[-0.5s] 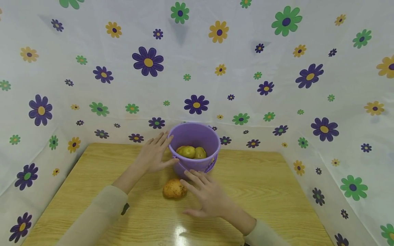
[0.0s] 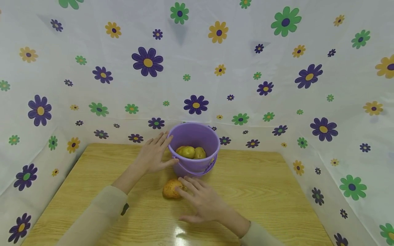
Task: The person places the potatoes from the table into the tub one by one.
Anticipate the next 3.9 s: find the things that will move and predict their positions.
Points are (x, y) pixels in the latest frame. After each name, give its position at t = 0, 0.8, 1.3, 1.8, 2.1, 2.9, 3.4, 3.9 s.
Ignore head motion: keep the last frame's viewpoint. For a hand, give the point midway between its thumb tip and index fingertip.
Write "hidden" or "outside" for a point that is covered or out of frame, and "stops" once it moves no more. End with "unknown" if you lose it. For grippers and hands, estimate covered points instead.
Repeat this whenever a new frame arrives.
orange-brown potato: (174, 189) (174, 189) (174, 189) (172, 190) (173, 193) (176, 200) (178, 200) (181, 197)
right hand: (179, 200) (173, 199) (170, 195) (170, 193) (171, 194) (176, 200) (179, 201) (182, 199)

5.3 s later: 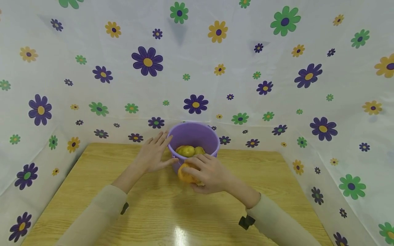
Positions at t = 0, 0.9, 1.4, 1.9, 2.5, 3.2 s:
orange-brown potato: (187, 173) (193, 150) (194, 144) (195, 141) (197, 138) (196, 142)
right hand: (187, 175) (192, 151) (191, 145) (193, 142) (195, 139) (196, 139)

